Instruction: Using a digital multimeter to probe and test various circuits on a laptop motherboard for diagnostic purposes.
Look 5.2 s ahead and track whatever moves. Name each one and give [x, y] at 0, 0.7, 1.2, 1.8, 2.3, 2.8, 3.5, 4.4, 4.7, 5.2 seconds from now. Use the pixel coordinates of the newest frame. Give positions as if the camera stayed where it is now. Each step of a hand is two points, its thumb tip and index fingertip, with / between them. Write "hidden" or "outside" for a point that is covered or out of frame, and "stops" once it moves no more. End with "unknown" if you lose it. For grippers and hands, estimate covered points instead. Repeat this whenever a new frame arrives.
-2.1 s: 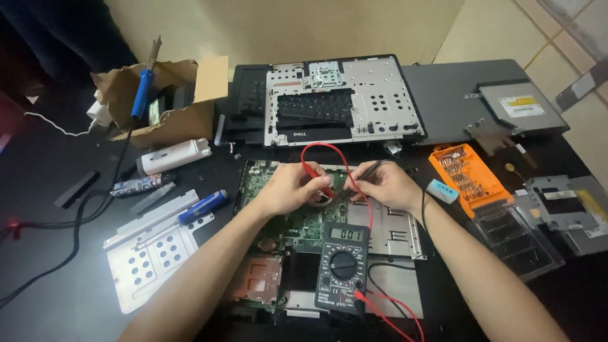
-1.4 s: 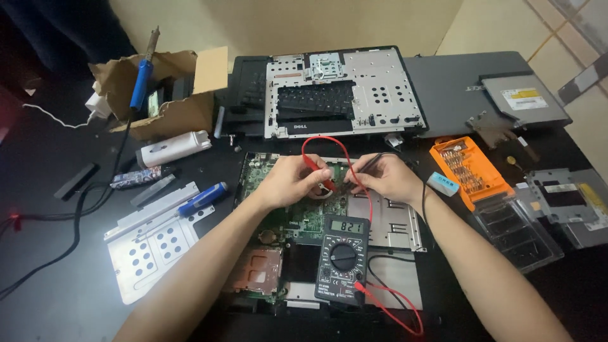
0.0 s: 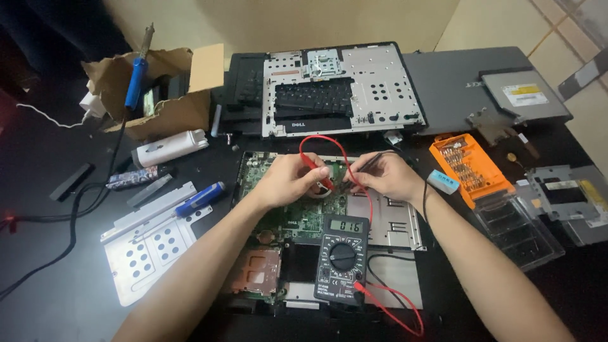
red test probe: [317, 171] [317, 173] [318, 172] [317, 172] [317, 172] [318, 173] [322, 177] [314, 182] stops
black test probe: [362, 169] [361, 170] [361, 170] [362, 170] [363, 170] [362, 170] [363, 173] [362, 180] stops
left hand: [329, 170]/[327, 173] [330, 169]/[326, 175] [330, 169]/[328, 176] [329, 171]/[327, 174] [329, 171]/[327, 174] [330, 171]/[328, 175] [334, 177]/[331, 179] [321, 193]/[326, 191] [321, 189]/[320, 184] [319, 187]/[318, 185]
right hand: [348, 178]/[344, 177] [347, 178]/[344, 177] [347, 177]/[345, 177] [347, 177]/[347, 177] [349, 177]/[348, 177] [349, 177]/[346, 178] [347, 183]/[347, 179] [346, 190]/[343, 185] [347, 193]/[341, 186] [347, 194]/[339, 189]

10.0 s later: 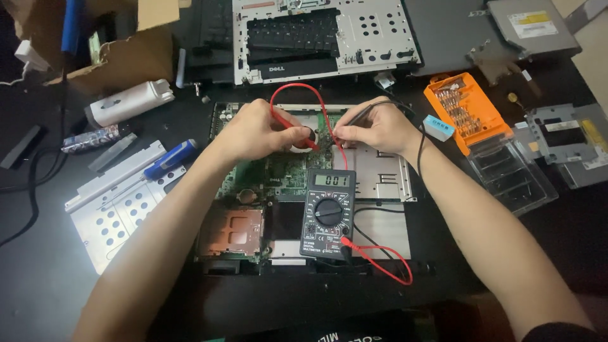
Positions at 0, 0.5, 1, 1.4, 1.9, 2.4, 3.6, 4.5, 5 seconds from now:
black digital multimeter: [329, 214] [329, 214] [329, 214] [329, 214] [329, 214] [329, 214] [336, 143] [338, 156] [331, 130]
red test probe: [295, 131] [304, 129] [303, 128] [303, 128] [303, 131] [304, 132] [332, 176] [294, 234] [307, 181]
black test probe: [352, 122] [352, 122] [352, 120] [352, 120] [353, 125] [353, 126] [397, 90] [405, 46] [423, 51]
left hand: [308, 132]/[305, 133] [314, 139]/[309, 138] [315, 131]/[310, 133] [313, 133]/[310, 135] [314, 138]/[309, 136] [313, 140]/[308, 136] [334, 151]/[351, 141] [338, 165]/[344, 171] [334, 147]/[297, 153]
right hand: [335, 132]/[333, 132] [337, 133]/[334, 131] [336, 133]/[332, 130] [336, 134]/[333, 131] [335, 136]/[335, 135] [335, 138]/[335, 137] [354, 93]/[387, 98] [348, 62]/[395, 85] [368, 66]/[396, 98]

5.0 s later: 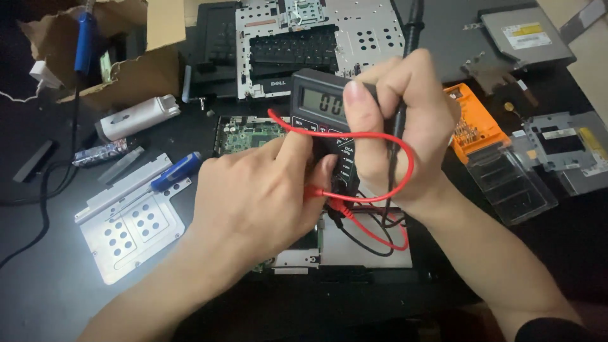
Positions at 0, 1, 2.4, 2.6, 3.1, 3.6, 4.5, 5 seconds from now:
black digital multimeter: [326, 143] [322, 156] [315, 222] stops
red test probe: [304, 191] [298, 197] [302, 110] [309, 113] [305, 122] [307, 120] [308, 122] [304, 128]
black test probe: [406, 71] [370, 75] [355, 118] [359, 118] [359, 116] [360, 116] [361, 115] [348, 132]
left hand: [329, 158]/[294, 165] [319, 167]/[285, 188] [294, 65]/[317, 112] [331, 103]/[322, 124] [318, 130]/[320, 125] [323, 128]/[322, 123] [323, 126]/[320, 129] [320, 137]/[315, 128]
right hand: [356, 85]/[383, 113] [396, 79]/[370, 106] [337, 108]/[354, 127] [337, 106]/[355, 126] [342, 104]/[357, 126] [342, 104]/[355, 126] [340, 101]/[357, 123] [319, 136]/[334, 139]

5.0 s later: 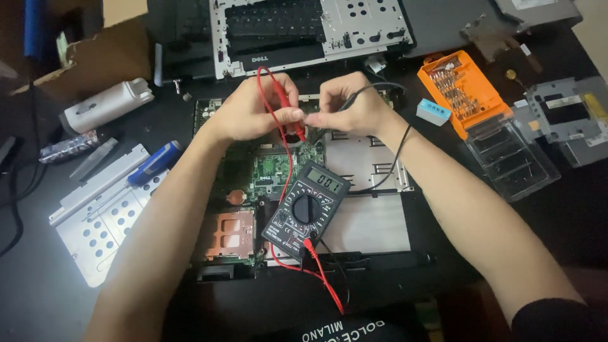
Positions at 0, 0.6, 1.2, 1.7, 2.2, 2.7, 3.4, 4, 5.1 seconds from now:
red test probe: [289, 110] [292, 112] [293, 113] [291, 116] [293, 118] [283, 115] [254, 143] [258, 144] [258, 137]
black test probe: [338, 112] [338, 111] [337, 113] [337, 114] [336, 116] [340, 110] [319, 136] [320, 133] [305, 126]
left hand: [307, 119]/[301, 109] [307, 122]/[302, 109] [307, 116]/[294, 109] [305, 118]/[293, 110] [304, 125]/[299, 119] [298, 122]/[294, 119] [271, 155]/[269, 141] [270, 157]/[270, 146] [266, 150]/[268, 132]
right hand: [306, 118]/[323, 120] [314, 115]/[327, 118] [308, 114]/[327, 117] [310, 116]/[329, 120] [309, 121]/[327, 123] [306, 103]/[329, 122] [307, 148]/[302, 142] [308, 148]/[303, 143] [291, 140]/[289, 142]

